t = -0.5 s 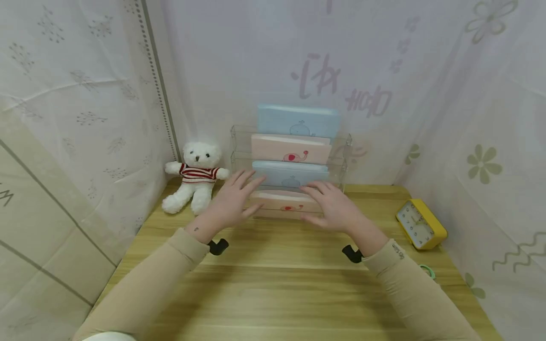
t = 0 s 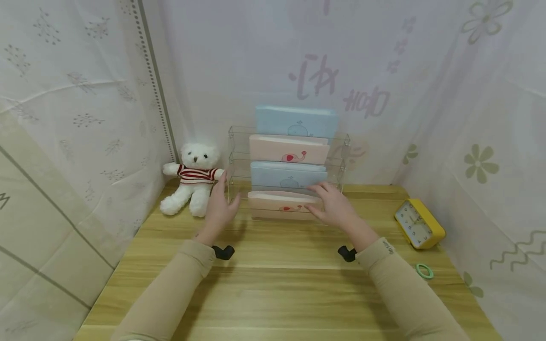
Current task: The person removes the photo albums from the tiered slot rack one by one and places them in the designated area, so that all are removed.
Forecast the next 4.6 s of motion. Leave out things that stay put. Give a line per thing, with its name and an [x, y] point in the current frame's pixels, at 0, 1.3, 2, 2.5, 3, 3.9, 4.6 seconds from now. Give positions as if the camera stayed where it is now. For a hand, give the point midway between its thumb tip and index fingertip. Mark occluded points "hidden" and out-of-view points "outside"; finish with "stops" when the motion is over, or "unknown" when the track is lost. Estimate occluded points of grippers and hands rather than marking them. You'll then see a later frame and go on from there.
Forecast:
pink elephant photo album: [284, 205] [281, 206] [285, 203] [287, 237] [286, 249] [287, 276] [285, 280]
left hand: [227, 181] [224, 195] stops
right hand: [301, 198] [291, 200] [298, 194] [297, 221] [293, 231] [292, 256] [290, 261]

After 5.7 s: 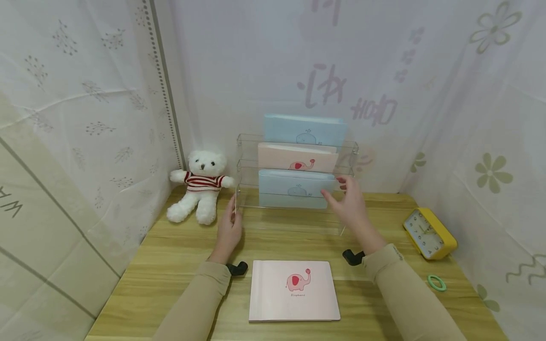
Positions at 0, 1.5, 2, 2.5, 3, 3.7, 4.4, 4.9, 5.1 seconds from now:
pink elephant photo album: [293, 290] [293, 290] [293, 290] [293, 290] [293, 290] [293, 290] [294, 311] stops
blue whale photo album: [296, 189] [295, 189] [300, 184] [298, 226] [296, 232] [295, 237] [293, 251] stops
right hand: [324, 185] [307, 178] [317, 177] [311, 212] [308, 216] [307, 225] [302, 235] stops

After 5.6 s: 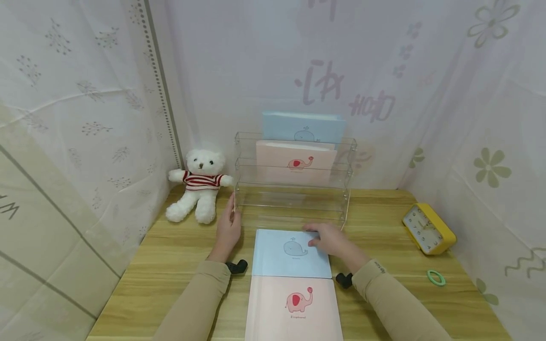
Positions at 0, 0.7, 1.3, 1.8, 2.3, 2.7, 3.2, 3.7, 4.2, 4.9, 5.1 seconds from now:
pink elephant photo album: [295, 163] [295, 163] [295, 163] [295, 163] [295, 163] [303, 152] [355, 167] [391, 194] [389, 197] [370, 204] [366, 208]
right hand: [299, 238] [315, 192] [325, 150] [315, 148] [309, 150] [320, 140] [384, 169] [422, 207] [416, 211] [391, 214] [387, 213]

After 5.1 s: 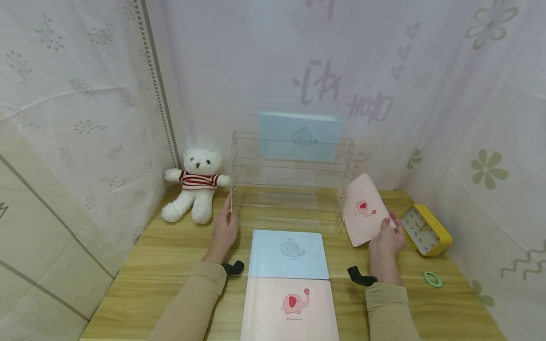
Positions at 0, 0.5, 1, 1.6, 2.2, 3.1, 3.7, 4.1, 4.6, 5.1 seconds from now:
pink elephant photo album: [364, 208] [357, 209] [358, 212] [357, 213] [357, 215] stops
right hand: [385, 214] [380, 215] [379, 220] [376, 225] [376, 228] [370, 223] [348, 152] [315, 121] [304, 116] [305, 119]

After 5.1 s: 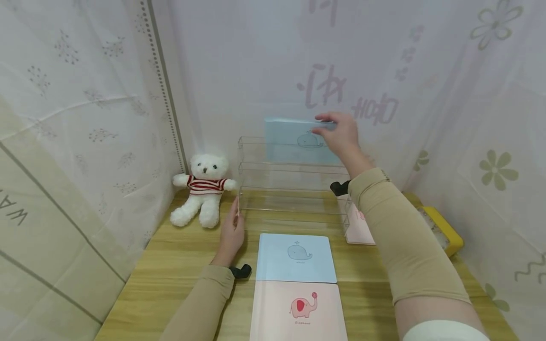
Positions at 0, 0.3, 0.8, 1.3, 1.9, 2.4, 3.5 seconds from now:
blue whale photo album: [305, 140] [312, 129] [343, 133] [366, 194] [381, 239] [380, 252] [381, 270]
right hand: [310, 122] [320, 113] [361, 119] [379, 178] [385, 219] [382, 234] [377, 251]

